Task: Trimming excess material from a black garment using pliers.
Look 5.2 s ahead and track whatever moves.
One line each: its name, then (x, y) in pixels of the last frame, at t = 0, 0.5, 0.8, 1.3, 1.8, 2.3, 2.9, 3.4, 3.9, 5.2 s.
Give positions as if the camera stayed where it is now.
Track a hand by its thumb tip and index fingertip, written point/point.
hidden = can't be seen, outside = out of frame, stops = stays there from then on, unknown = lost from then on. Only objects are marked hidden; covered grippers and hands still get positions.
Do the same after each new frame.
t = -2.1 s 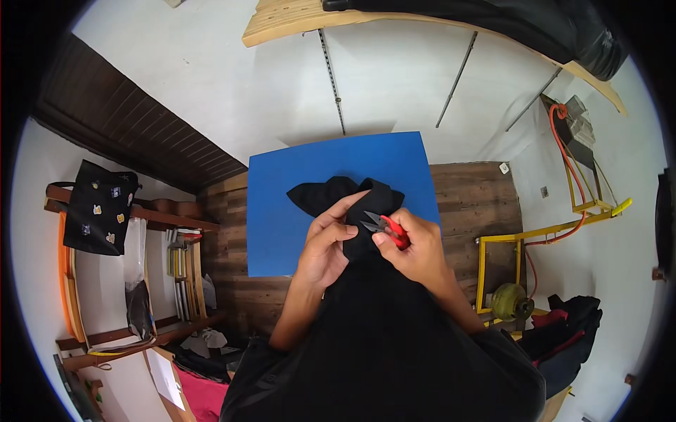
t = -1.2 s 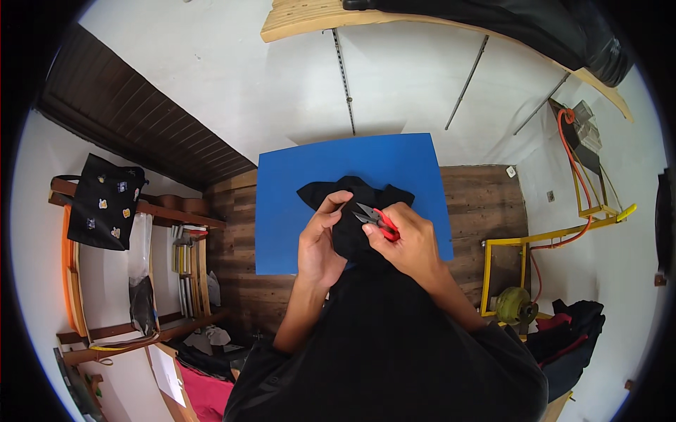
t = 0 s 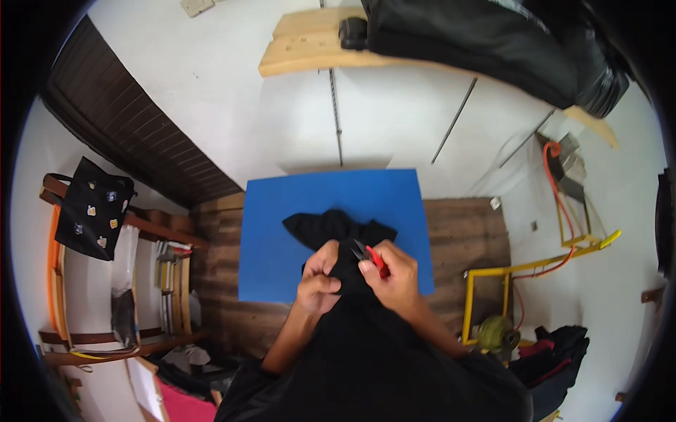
black garment: (344, 245) (354, 256) (341, 240) (357, 240) (366, 245) (372, 240) (410, 228) (384, 237) (339, 243) (392, 207)
red-handled thread snips: (372, 256) (404, 237) (413, 229) (437, 210) (446, 221) (456, 224) (526, 201) (582, 214) (456, 199) (521, 163)
left hand: (335, 286)/(325, 270) (351, 244)/(351, 232) (391, 261)/(378, 248) (344, 225)/(367, 226) (363, 189)/(369, 210) (361, 171)/(377, 186) (365, 239)/(361, 236) (289, 202)/(288, 184) (241, 198)/(267, 198) (310, 181)/(304, 186)
right hand: (363, 261)/(374, 262) (384, 248)/(392, 217) (393, 232)/(406, 210) (422, 212)/(422, 200) (427, 228)/(425, 215) (419, 230)/(431, 228) (503, 184)/(504, 190) (573, 186)/(570, 189) (442, 193)/(449, 189) (499, 143)/(503, 140)

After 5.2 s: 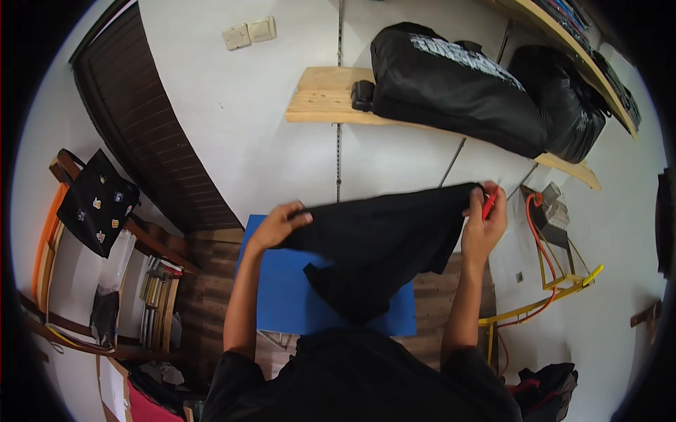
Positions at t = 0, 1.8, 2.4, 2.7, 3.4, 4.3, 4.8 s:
black garment: (380, 243) (349, 266) (359, 266) (338, 289) (316, 282) (359, 285) (360, 286)
red-handled thread snips: (489, 204) (360, 313) (391, 236) (370, 310) (374, 345) (415, 270) (415, 271)
left hand: (312, 217)/(306, 221) (350, 268)/(357, 258) (352, 253)/(360, 243) (342, 276)/(341, 262) (304, 240)/(316, 236) (336, 269)/(336, 261) (334, 264)/(332, 271)
right hand: (471, 189)/(474, 186) (350, 329)/(335, 337) (372, 235)/(375, 231) (355, 326)/(349, 312) (364, 362)/(357, 356) (394, 271)/(397, 272) (395, 271)/(398, 273)

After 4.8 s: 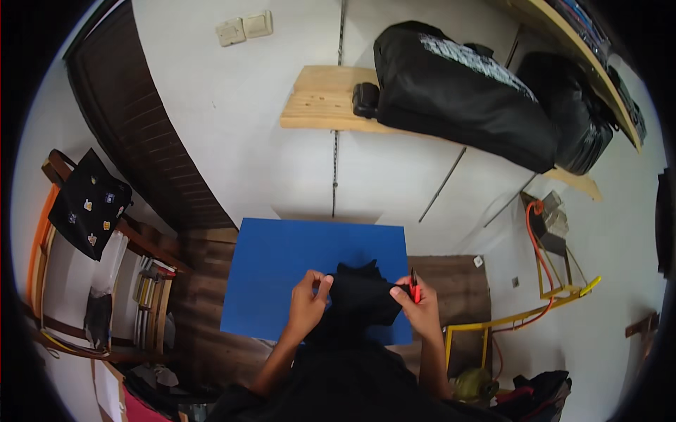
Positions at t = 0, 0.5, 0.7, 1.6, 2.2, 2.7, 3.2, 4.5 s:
red-handled thread snips: (415, 288) (418, 279) (421, 283) (380, 317) (377, 311) (381, 305) (379, 302) (372, 305)
left hand: (330, 278)/(328, 284) (342, 298)/(354, 304) (337, 282)/(345, 284) (355, 328)/(358, 303) (356, 324)/(359, 305) (356, 310)/(348, 313) (359, 318)/(363, 301) (347, 312)/(353, 300)
right hand: (394, 288)/(397, 290) (397, 280)/(400, 280) (399, 285)/(401, 284) (367, 326)/(377, 303) (368, 315)/(379, 299) (370, 308)/(380, 293) (368, 306)/(380, 291) (362, 309)/(373, 295)

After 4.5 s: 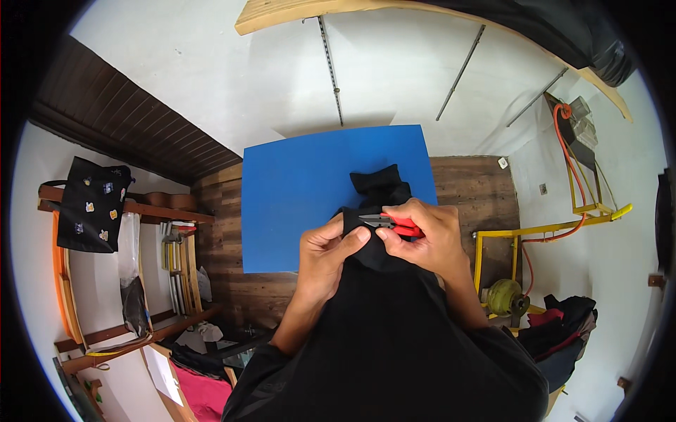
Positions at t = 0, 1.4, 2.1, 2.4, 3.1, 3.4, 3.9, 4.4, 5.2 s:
black garment: (375, 216) (380, 231) (375, 235) (366, 235) (363, 237) (365, 236) (367, 228) (368, 228) (359, 228)
red-handled thread snips: (393, 223) (408, 230) (401, 244) (391, 242) (393, 243) (395, 238) (392, 231) (395, 234) (389, 225)
left hand: (364, 235)/(370, 218) (381, 260)/(387, 234) (379, 268)/(380, 237) (369, 259)/(370, 235) (367, 257)/(370, 237) (368, 256)/(371, 238) (369, 252)/(372, 231) (373, 259)/(375, 229) (368, 251)/(371, 227)
right hand: (382, 229)/(393, 209) (394, 235)/(406, 220) (388, 249)/(400, 231) (382, 248)/(389, 230) (380, 245)/(386, 228) (382, 243)/(389, 224) (383, 235)/(392, 218) (383, 239)/(394, 221) (378, 231)/(386, 214)

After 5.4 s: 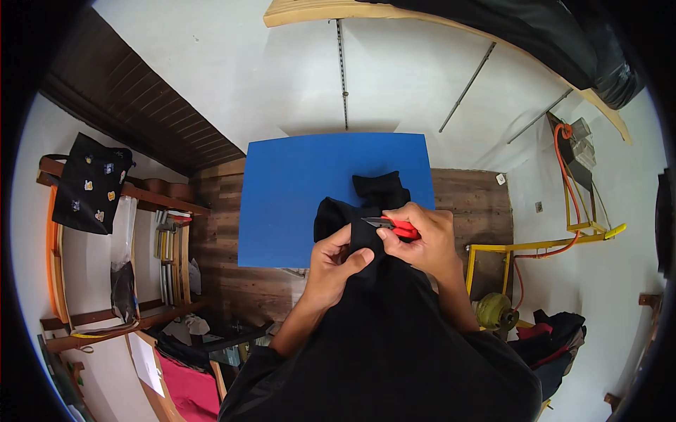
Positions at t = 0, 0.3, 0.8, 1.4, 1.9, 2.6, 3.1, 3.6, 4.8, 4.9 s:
black garment: (364, 224) (366, 216) (379, 215) (384, 212) (379, 212) (379, 214) (377, 218) (367, 225) (317, 217) (315, 214)
red-handled thread snips: (393, 226) (393, 226) (407, 222) (407, 223) (404, 219) (407, 221) (403, 231) (390, 242) (345, 224) (342, 221)
left hand: (373, 252)/(375, 222) (371, 237)/(377, 220) (388, 242)/(391, 218) (386, 236)/(390, 222) (381, 237)/(387, 216) (392, 249)/(395, 223) (380, 242)/(384, 229) (369, 249)/(371, 230) (323, 237)/(322, 234) (320, 238)/(322, 230)
right hand: (382, 228)/(391, 212) (383, 231)/(393, 213) (396, 227)/(407, 208) (397, 229)/(409, 212) (395, 225)/(405, 207) (398, 226)/(408, 209) (393, 235)/(404, 218) (381, 245)/(392, 230) (338, 228)/(343, 210) (335, 225)/(341, 205)

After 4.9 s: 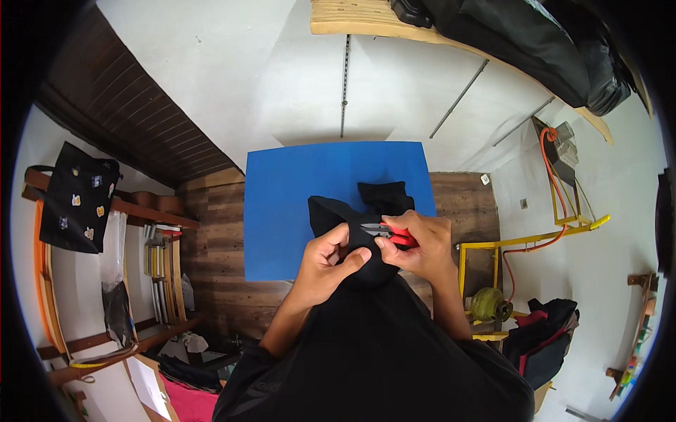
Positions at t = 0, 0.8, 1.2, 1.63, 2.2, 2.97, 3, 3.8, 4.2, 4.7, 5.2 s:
black garment: (362, 227) (347, 217) (349, 214) (345, 216) (348, 217) (347, 222) (347, 222) (347, 210) (346, 212) (343, 218) (347, 219)
red-handled thread snips: (389, 232) (370, 228) (369, 225) (366, 225) (370, 225) (368, 231) (369, 231) (356, 237) (368, 240) (369, 224) (370, 227)
left hand: (370, 249)/(371, 242) (353, 248)/(356, 222) (349, 236)/(353, 222) (349, 246)/(353, 223) (352, 246)/(350, 231) (342, 252)/(327, 245) (342, 252)/(327, 245) (347, 238)/(339, 227) (345, 243)/(333, 236) (345, 248)/(347, 220) (340, 254)/(343, 216)
right hand: (380, 236)/(389, 217) (362, 231)/(371, 213) (361, 228)/(369, 210) (357, 229)/(366, 211) (359, 230)/(370, 208) (356, 237)/(369, 219) (356, 237)/(369, 218) (346, 241)/(355, 218) (350, 246)/(360, 224) (354, 234)/(367, 212) (356, 233)/(371, 215)

